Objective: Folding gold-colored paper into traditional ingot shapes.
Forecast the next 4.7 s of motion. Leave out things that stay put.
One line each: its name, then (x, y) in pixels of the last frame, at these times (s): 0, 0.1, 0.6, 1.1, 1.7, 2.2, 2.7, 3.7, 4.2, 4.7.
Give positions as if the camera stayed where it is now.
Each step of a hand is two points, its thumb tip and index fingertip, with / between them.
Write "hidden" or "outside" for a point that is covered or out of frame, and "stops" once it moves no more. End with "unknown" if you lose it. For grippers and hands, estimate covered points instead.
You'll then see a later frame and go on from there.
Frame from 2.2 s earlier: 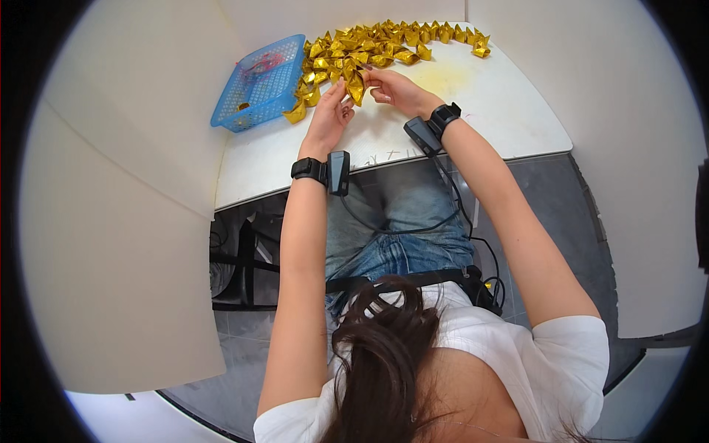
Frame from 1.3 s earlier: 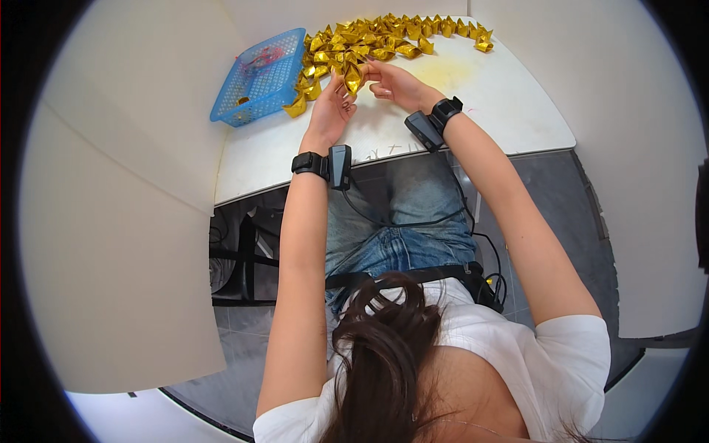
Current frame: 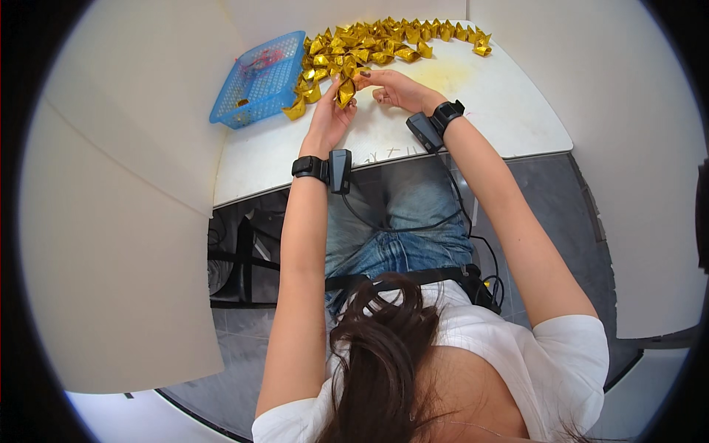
gold paper ingot: (346, 92) (347, 94) (354, 83) (356, 79) (358, 77) (360, 83) (361, 79) (356, 84) stops
left hand: (336, 78)/(349, 81) (337, 79)/(352, 81) (333, 79)/(348, 78) (340, 84)/(349, 79) (340, 81)/(352, 80) (345, 82)/(357, 81) (356, 91)/(356, 77) (349, 88)/(351, 83) (354, 90)/(354, 84) (355, 94)/(354, 85)

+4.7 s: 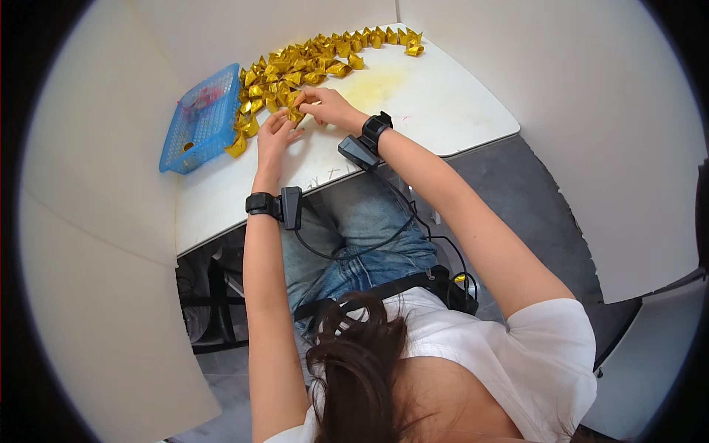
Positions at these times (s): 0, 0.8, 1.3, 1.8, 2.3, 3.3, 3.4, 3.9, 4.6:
gold paper ingot: (295, 110) (296, 111) (294, 113) (294, 113) (295, 113) (390, 54) (390, 57) (197, 108) (197, 108)
left hand: (293, 119)/(292, 110) (291, 116)/(293, 109) (288, 117)/(288, 109) (287, 117)/(289, 110) (290, 117)/(293, 109) (281, 108)/(293, 107) (281, 109)/(294, 108) (286, 110)/(298, 107) (295, 116)/(302, 110)
right hand: (301, 109)/(300, 107) (302, 107)/(299, 107) (301, 109)/(300, 109) (300, 108)/(298, 108) (303, 109)/(300, 108) (403, 65)/(404, 56) (404, 67)/(405, 58) (311, 85)/(304, 81) (304, 109)/(297, 97)

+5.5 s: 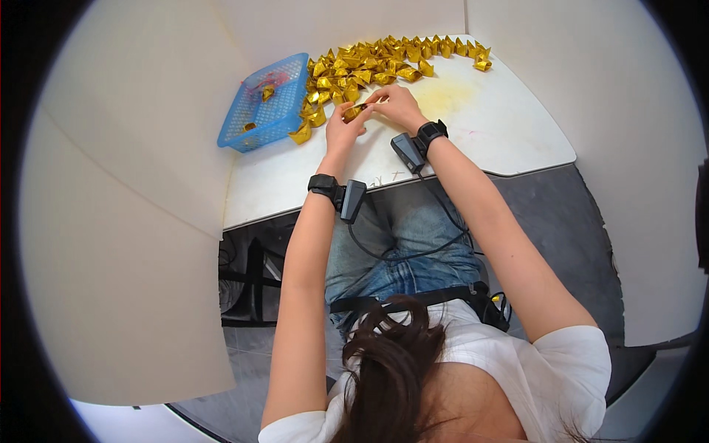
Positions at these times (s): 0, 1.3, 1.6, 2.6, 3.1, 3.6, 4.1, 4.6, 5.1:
gold foil paper piece: (353, 112) (349, 105) (348, 99) (352, 98) (346, 99) (349, 100) (351, 100) (357, 100) (350, 102)
left hand: (367, 109)/(353, 105) (345, 116)/(341, 104) (336, 110)/(338, 107) (332, 105)/(325, 101) (326, 103)/(325, 104) (325, 100)/(327, 106) (323, 103)/(327, 108) (323, 104)/(320, 102) (327, 111)/(310, 104)
right hand: (370, 107)/(371, 102) (365, 94)/(363, 94) (367, 93)/(365, 93) (383, 80)/(386, 80) (369, 89)/(371, 96) (373, 85)/(382, 94) (373, 87)/(380, 89) (394, 78)/(380, 85) (373, 92)/(376, 87)

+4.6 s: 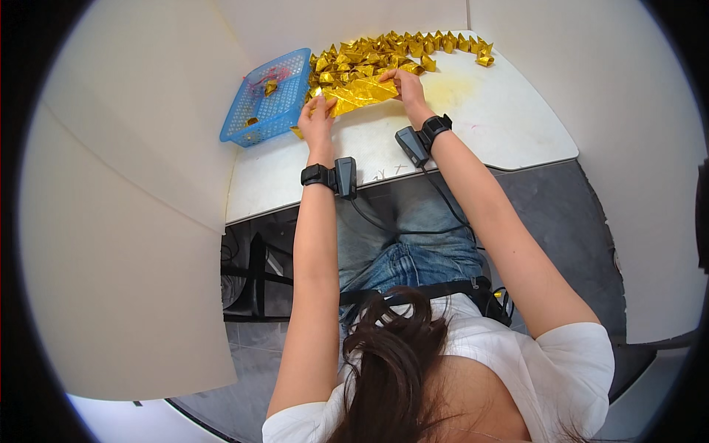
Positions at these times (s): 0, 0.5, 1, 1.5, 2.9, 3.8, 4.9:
gold foil paper piece: (359, 94) (352, 97) (353, 95) (351, 98) (359, 91) (353, 105) (355, 110)
left hand: (324, 99)/(322, 97) (328, 106)/(312, 99) (328, 103)/(312, 99) (337, 102)/(323, 99) (332, 112)/(335, 103) (323, 114)/(334, 105) (356, 110)/(347, 98)
right hand: (395, 73)/(381, 80) (374, 87)/(377, 82) (374, 87)/(375, 80) (376, 91)/(374, 74) (389, 77)/(385, 78) (385, 86)/(380, 90) (367, 81)/(369, 72)

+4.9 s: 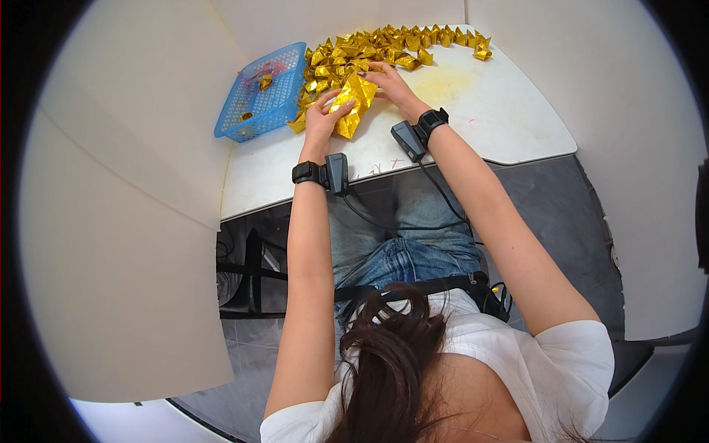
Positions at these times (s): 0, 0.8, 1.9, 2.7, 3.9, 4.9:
gold foil paper piece: (352, 103) (355, 94) (349, 92) (356, 89) (356, 88) (350, 89)
left hand: (353, 103)/(344, 92) (344, 98)/(337, 92) (335, 96)/(328, 93) (330, 91)/(333, 93) (340, 98)/(338, 92) (344, 101)/(341, 100)
right hand: (365, 74)/(367, 65) (368, 81)/(376, 64) (369, 64)/(369, 50) (363, 80)/(367, 80) (364, 77)/(369, 78) (356, 82)/(363, 92)

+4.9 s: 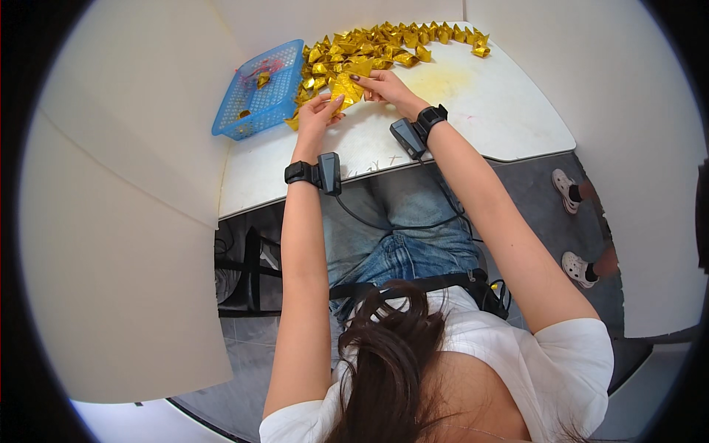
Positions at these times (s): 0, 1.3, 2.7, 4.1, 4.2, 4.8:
gold foil paper piece: (348, 86) (348, 98) (336, 95) stops
left hand: (342, 98)/(338, 97) (326, 98)/(332, 91) (336, 99)/(333, 93) stops
right hand: (354, 79)/(361, 88) (357, 84)/(360, 95) (356, 94)/(348, 85) stops

